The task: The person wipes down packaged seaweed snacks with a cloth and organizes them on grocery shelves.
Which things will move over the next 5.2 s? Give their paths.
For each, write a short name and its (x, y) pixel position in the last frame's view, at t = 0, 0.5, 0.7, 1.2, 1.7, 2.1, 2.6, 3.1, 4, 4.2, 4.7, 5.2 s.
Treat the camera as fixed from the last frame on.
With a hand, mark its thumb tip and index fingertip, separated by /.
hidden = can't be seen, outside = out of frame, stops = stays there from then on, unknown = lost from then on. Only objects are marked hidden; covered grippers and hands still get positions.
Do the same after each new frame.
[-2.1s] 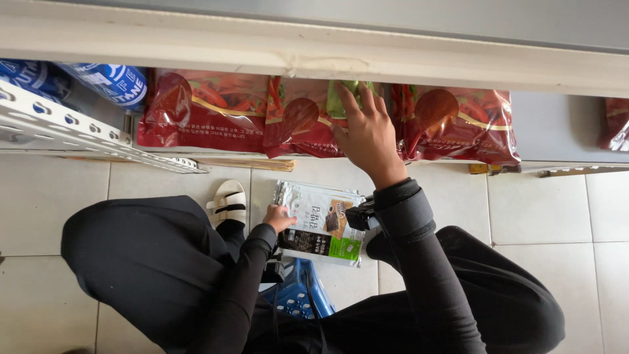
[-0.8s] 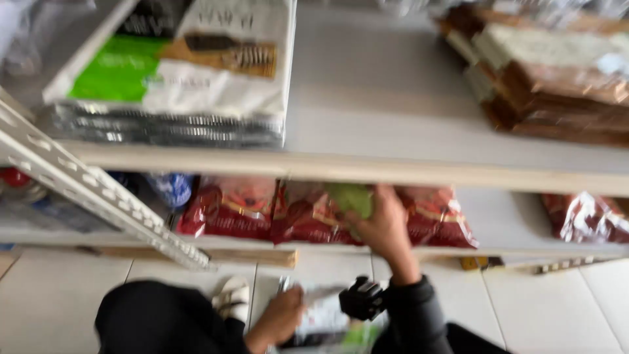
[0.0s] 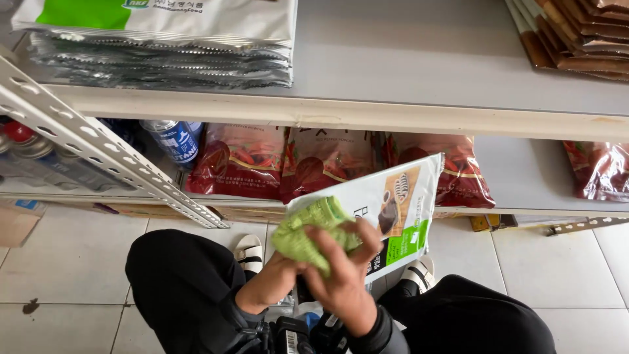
green cleaning cloth: (314, 234) (330, 224) (310, 241) (314, 262) (407, 209) (392, 207) (358, 223) (379, 205) (370, 221) (323, 240) (407, 206) (402, 223)
white and green seaweed packet: (369, 226) (361, 213) (348, 215) (361, 227) (316, 241) (338, 225) (357, 230) (340, 226) (324, 236) (369, 242) (328, 245) (323, 243)
left hand: (307, 260)/(318, 237) (295, 268)/(303, 260) (288, 260)/(300, 233) (291, 263)/(309, 247) (234, 249)/(278, 235) (312, 250)/(311, 200) (318, 244)/(322, 211) (310, 255)/(314, 221) (302, 255)/(306, 225) (314, 255)/(324, 240) (277, 265)/(290, 238) (317, 318)/(342, 304)
right hand: (304, 259)/(315, 229) (329, 237)/(347, 220) (310, 259)/(328, 239) (308, 269)/(323, 258) (403, 204)/(418, 184) (385, 218)/(403, 197) (350, 227)/(368, 212) (370, 211)/(391, 190) (364, 230)/(380, 202) (322, 255)/(334, 229) (402, 201)/(422, 186) (377, 230)/(415, 199)

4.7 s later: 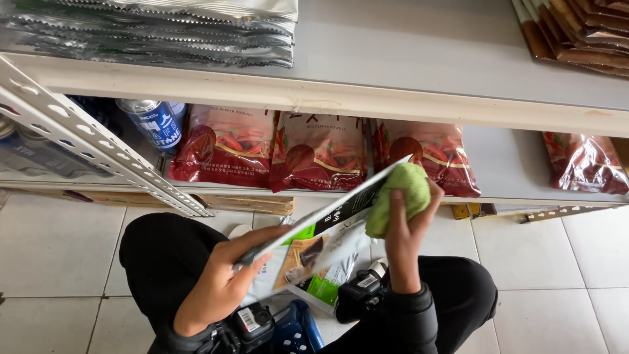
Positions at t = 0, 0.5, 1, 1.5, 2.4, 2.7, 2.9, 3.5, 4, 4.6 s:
green cleaning cloth: (400, 197) (395, 214) (428, 212) (340, 221) (379, 207) (344, 228) (321, 250) (360, 218) (347, 135) (350, 146)
white and green seaweed packet: (319, 236) (315, 233) (349, 218) (345, 200) (333, 242) (325, 234) (340, 231) (315, 229) (172, 172) (256, 172)
left hand: (268, 256)/(282, 228) (308, 310)/(334, 295) (280, 253)/(278, 215) (301, 260)/(307, 220) (294, 281)/(313, 246) (307, 266)/(312, 254) (304, 264)/(306, 235) (291, 266)/(298, 249) (198, 263)/(171, 222) (302, 307)/(294, 277)
right hand: (396, 192)/(416, 177) (370, 221)/(409, 190) (401, 218)/(441, 186) (335, 237)/(351, 206) (370, 200)/(400, 179) (340, 237)/(367, 193) (307, 255)/(330, 233) (346, 218)/(370, 196) (342, 134)/(368, 116) (295, 305)/(336, 203)

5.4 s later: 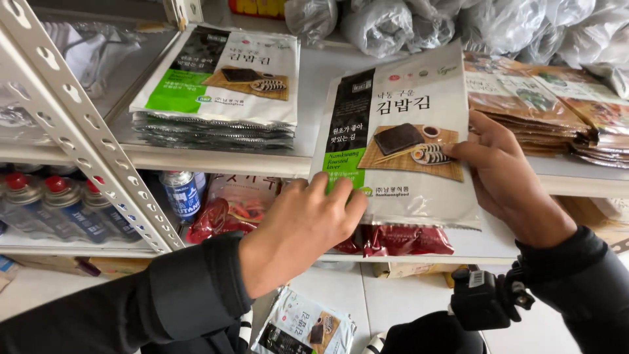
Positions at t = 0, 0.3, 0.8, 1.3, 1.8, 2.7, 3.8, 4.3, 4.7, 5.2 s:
green cleaning cloth: (329, 204) (329, 204) (329, 204) (329, 204) (329, 204) (329, 204) (329, 204) (327, 196) (343, 255) (319, 258)
white and green seaweed packet: (398, 138) (390, 139) (364, 127) (364, 109) (354, 111) (343, 105) stops
white and green seaweed packet: (305, 326) (305, 326) (305, 326) (305, 326) (305, 326) (305, 326) (305, 326) (309, 284) (293, 249) (295, 233)
left hand: (331, 212)/(347, 196) (346, 191)/(342, 200) (356, 150)/(358, 151) (357, 123)/(360, 122) (351, 127)/(359, 122) (315, 252)/(311, 249) (288, 290)/(290, 287) (294, 294)/(302, 295) (274, 293)/(294, 274) (274, 296)/(289, 266)
right hand: (450, 148)/(440, 116) (430, 143)/(438, 120) (402, 204)/(392, 181) (402, 180)/(394, 162) (395, 176)/(388, 155) (324, 272)/(327, 264) (316, 214)/(318, 202) (331, 213)/(332, 186) (344, 279)/(359, 241) (309, 272)/(324, 246)

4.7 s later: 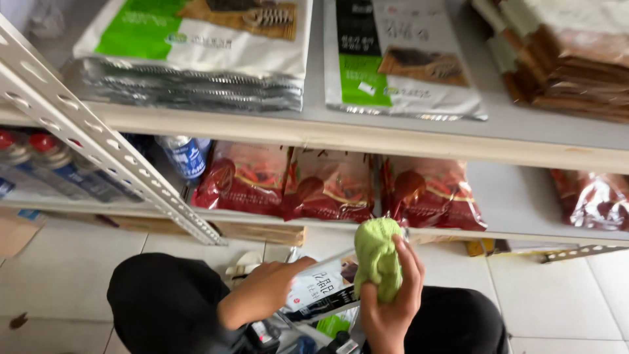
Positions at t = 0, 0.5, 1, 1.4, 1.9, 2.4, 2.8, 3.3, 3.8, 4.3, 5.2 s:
green cleaning cloth: (378, 258) (353, 266) (381, 246) (332, 294) (339, 282) (340, 280) (322, 288) (314, 294) (321, 285) (313, 266) (376, 258)
white and green seaweed packet: (329, 285) (385, 253) (367, 254) (330, 230) (327, 233) (344, 237) (346, 253) (342, 264) (337, 268) (325, 272) (319, 264)
left hand: (292, 282)/(313, 260) (293, 293)/(310, 260) (295, 297)/(307, 271) (303, 309)/(301, 258) (306, 310)/(304, 260) (313, 302)/(308, 262) (311, 316)/(316, 277) (301, 316)/(308, 277) (297, 315)/(307, 287) (291, 319)/(299, 286) (277, 314)/(293, 261)
right hand: (376, 277)/(397, 238) (336, 273)/(357, 248) (360, 259)/(380, 235) (322, 304)/(334, 281) (350, 282)/(385, 262) (355, 282)/(367, 261) (301, 299)/(335, 266) (302, 290)/(328, 266) (308, 284)/(338, 270) (320, 277)/(324, 255) (373, 246)/(383, 226)

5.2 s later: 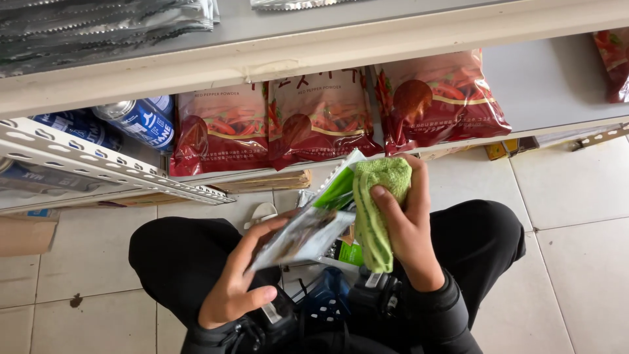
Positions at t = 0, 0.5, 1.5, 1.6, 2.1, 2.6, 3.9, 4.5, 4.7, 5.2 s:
green cleaning cloth: (379, 205) (315, 230) (317, 227) (298, 242) (383, 175) (386, 283) (307, 254) (300, 259) (330, 222) (311, 254)
white and green seaweed packet: (314, 221) (356, 207) (340, 202) (340, 201) (309, 221) (333, 217) (330, 192) (308, 187) (310, 200) (318, 211)
left hand: (273, 286)/(285, 223) (300, 233)/(305, 200) (295, 243)/(292, 209) (294, 242)/(293, 208) (268, 249)/(271, 224) (226, 239)/(262, 206) (296, 261)/(307, 229) (271, 250)/(294, 228) (274, 277)/(295, 228) (284, 308)/(298, 225)
right hand: (375, 189)/(386, 163) (317, 239)/(320, 207) (311, 222)/(308, 189) (299, 241)/(295, 206) (379, 164)/(385, 135) (355, 245)/(387, 248) (299, 248)/(307, 237) (291, 253)/(302, 242) (318, 218)/(332, 205) (301, 251)/(310, 234)

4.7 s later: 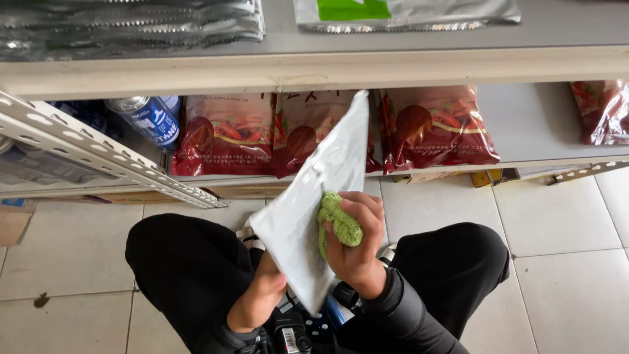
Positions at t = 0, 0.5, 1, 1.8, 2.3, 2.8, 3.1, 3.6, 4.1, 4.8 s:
green cleaning cloth: (338, 222) (318, 251) (313, 238) (305, 259) (344, 224) (322, 242) (308, 253) (308, 245) (330, 213) (287, 257)
white and green seaweed packet: (314, 202) (324, 212) (324, 228) (330, 223) (326, 220) (346, 216) (333, 226) (322, 226) (264, 217) (332, 216)
left hand: (275, 272)/(296, 228) (287, 301)/(302, 224) (294, 279)/(304, 238) (297, 274)/(305, 240) (290, 286)/(304, 226) (308, 284)/(307, 223) (306, 272)/(300, 213) (307, 269)/(302, 219) (265, 268)/(264, 232) (341, 289)/(336, 249)
right hand: (325, 218)/(344, 205) (306, 248)/(320, 231) (303, 236)/(317, 219) (293, 254)/(308, 237) (326, 216)/(328, 188) (311, 245)/(325, 227) (304, 252)/(317, 229) (299, 245)/(314, 221) (319, 196)/(326, 177) (359, 286)/(358, 253)

